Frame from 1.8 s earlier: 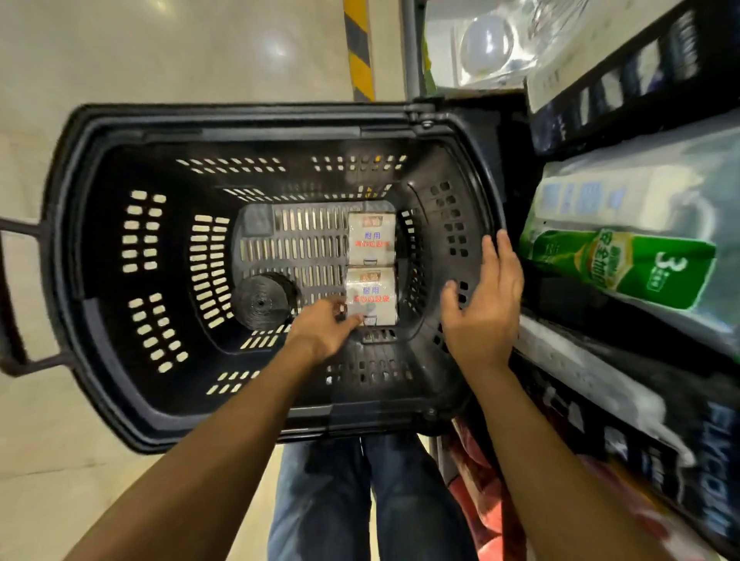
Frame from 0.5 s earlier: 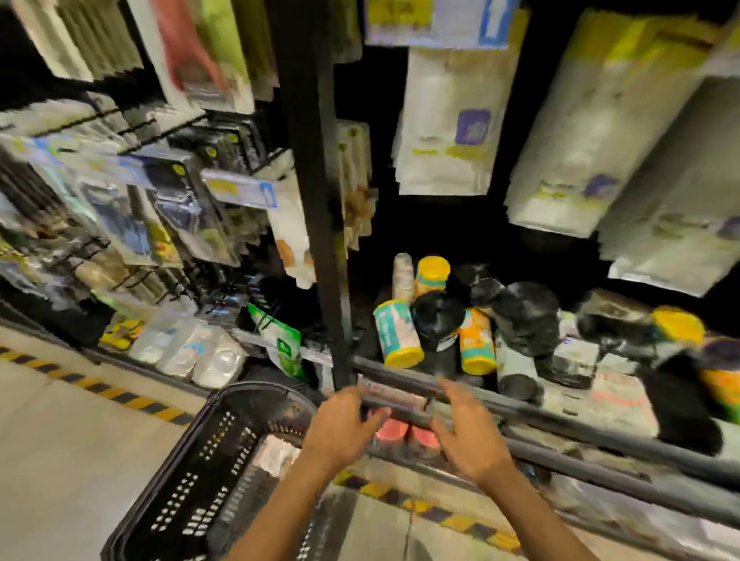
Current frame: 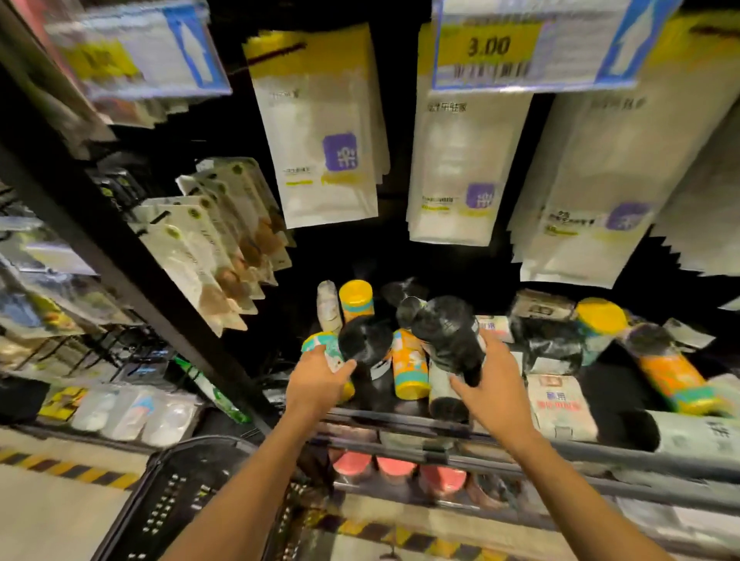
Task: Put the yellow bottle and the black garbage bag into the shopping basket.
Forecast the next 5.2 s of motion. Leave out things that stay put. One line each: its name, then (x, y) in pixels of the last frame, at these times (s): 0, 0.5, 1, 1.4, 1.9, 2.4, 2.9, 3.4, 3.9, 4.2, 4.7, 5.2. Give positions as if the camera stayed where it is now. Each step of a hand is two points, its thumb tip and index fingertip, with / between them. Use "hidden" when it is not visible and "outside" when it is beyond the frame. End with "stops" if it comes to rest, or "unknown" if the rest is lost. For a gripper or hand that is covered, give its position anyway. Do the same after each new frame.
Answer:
teal roll with yellow ends: (327, 360) (327, 368) (324, 362) (319, 357) (214, 551) outside outside outside outside outside outside outside
black garbage bag roll: (449, 332) (443, 325) (443, 328) (417, 336) (325, 455) outside outside outside outside stops
left hand: (350, 362)/(324, 351) (340, 356)/(318, 370) (337, 353)/(314, 364) (331, 362)/(300, 347) (248, 550)/(184, 543) outside outside outside outside outside outside outside
right hand: (449, 376)/(474, 329) (421, 352)/(471, 299) (424, 354)/(458, 307) (401, 360)/(432, 305) (323, 502)/(329, 404) outside outside/(100, 552) outside/(196, 537) outside/(235, 555) outside/(233, 552) outside/(239, 557) outside/(238, 556)

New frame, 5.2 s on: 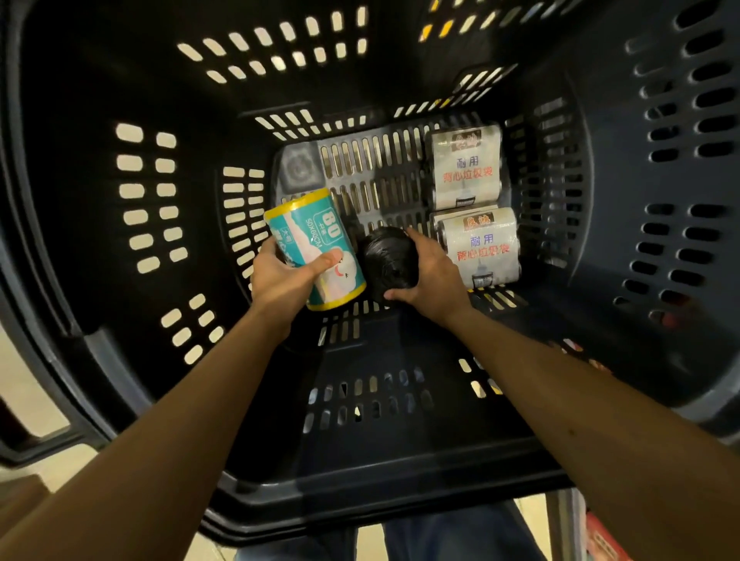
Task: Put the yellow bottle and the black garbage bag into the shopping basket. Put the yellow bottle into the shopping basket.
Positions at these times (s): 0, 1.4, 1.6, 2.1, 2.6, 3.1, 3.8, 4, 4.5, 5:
teal roll with yellow ends: (316, 250) hidden hidden hidden hidden outside outside outside outside outside
black garbage bag roll: (390, 261) outside outside hidden hidden hidden hidden hidden hidden hidden

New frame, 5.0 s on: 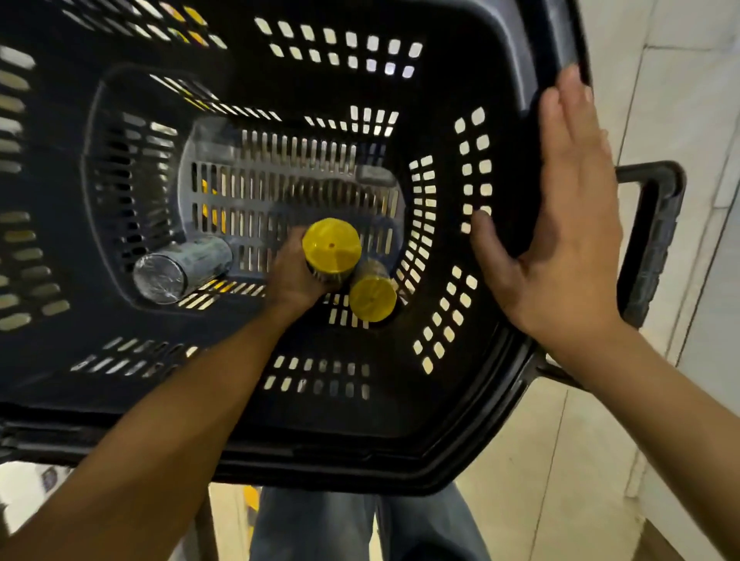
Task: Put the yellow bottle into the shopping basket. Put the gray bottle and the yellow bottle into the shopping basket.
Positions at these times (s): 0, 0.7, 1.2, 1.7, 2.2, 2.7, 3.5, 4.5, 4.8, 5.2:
teal roll with yellow ends: (332, 252) (332, 269) (322, 284) (317, 283) (313, 289) stops
left hand: (342, 280)/(314, 230) (342, 278)/(322, 246) (321, 293)/(309, 263) (310, 282)/(290, 243) unknown
right hand: (481, 197)/(560, 100) (483, 193)/(556, 93) (479, 196)/(554, 93) (477, 206)/(542, 90) unknown

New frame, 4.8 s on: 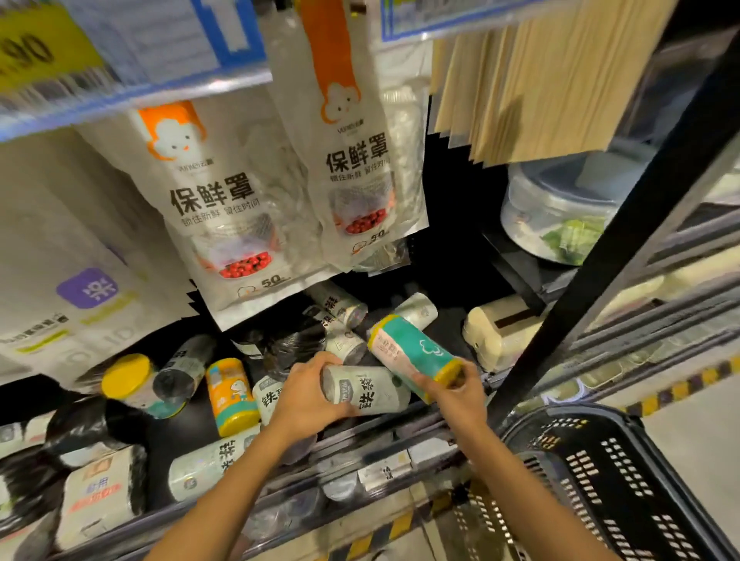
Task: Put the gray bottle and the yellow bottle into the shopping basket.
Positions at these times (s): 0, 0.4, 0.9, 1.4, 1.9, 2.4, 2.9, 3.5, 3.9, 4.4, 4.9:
gray roll with pale label: (364, 390) (443, 469) outside (711, 514) (605, 507) (545, 513) (535, 514) (528, 516) stops
teal roll with yellow ends: (414, 357) (529, 453) outside outside outside (591, 549) (578, 546) (579, 548) (584, 552) stops
left hand: (361, 411)/(344, 367) (452, 490)/(431, 412) outside/(684, 512) (736, 548)/(727, 468) (593, 520)/(614, 495) (537, 528)/(557, 510) (529, 528)/(546, 511) (527, 522)/(541, 515) (537, 516)/(545, 505) (633, 495)/(627, 474) (633, 472)/(614, 441)
right hand: (412, 378)/(441, 362) (534, 490)/(563, 454) outside outside outside (574, 549)/(608, 548) (564, 542)/(597, 551) (563, 538)/(598, 554) (580, 553)/outside (667, 533)/(684, 529) (675, 503)/(678, 465)

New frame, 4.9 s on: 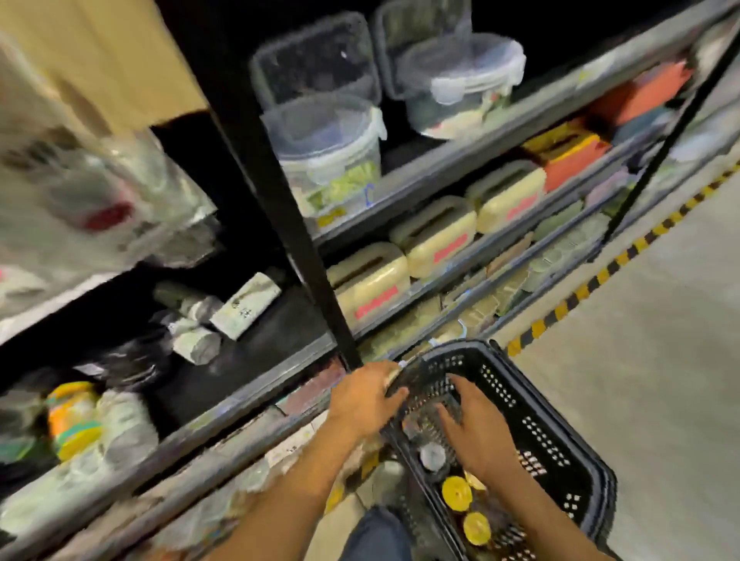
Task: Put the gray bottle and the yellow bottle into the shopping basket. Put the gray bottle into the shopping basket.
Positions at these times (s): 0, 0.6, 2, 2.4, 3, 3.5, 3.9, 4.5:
gray roll with pale label: (191, 340) (191, 340) (173, 359) (190, 387) (397, 364) (450, 345) (483, 365) (461, 426)
gray roll with pale label: (246, 305) (246, 305) (229, 331) (287, 352) (470, 373) (519, 406) (537, 393) (487, 416)
left hand: (407, 383)/(402, 363) (194, 355)/(175, 347) (196, 365)/(152, 369) (220, 393)/(161, 347) (424, 383)/(408, 309) (458, 373)/(472, 315) (485, 390)/(493, 347) (459, 441)/(465, 417)
right hand: (433, 399)/(446, 368) (237, 347)/(238, 316) (223, 353)/(229, 312) (273, 386)/(279, 324) (441, 395)/(488, 340) (479, 416)/(549, 395) (512, 401)/(554, 382) (475, 424)/(495, 414)

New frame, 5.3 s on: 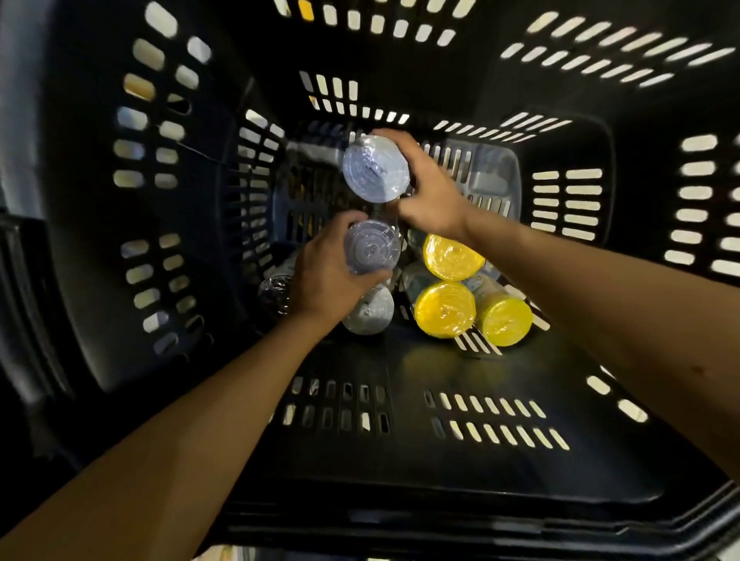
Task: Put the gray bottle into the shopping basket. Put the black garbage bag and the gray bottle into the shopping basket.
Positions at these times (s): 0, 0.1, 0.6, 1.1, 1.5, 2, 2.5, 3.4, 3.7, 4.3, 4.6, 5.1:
gray roll with pale label: (377, 171) (373, 170) (373, 184) (371, 187) (374, 183) (381, 188) (381, 188) hidden hidden hidden hidden hidden
left hand: (390, 273)/(362, 219) (389, 262)/(363, 219) (383, 257)/(359, 223) (383, 256)/(356, 220) (381, 252)/(357, 212) (390, 226)/(361, 131) unknown
right hand: (374, 205)/(372, 141) (373, 204)/(372, 140) (354, 187)/(373, 158) (351, 191)/(378, 165) (362, 194)/(393, 165) (520, 226)/(546, 138) unknown

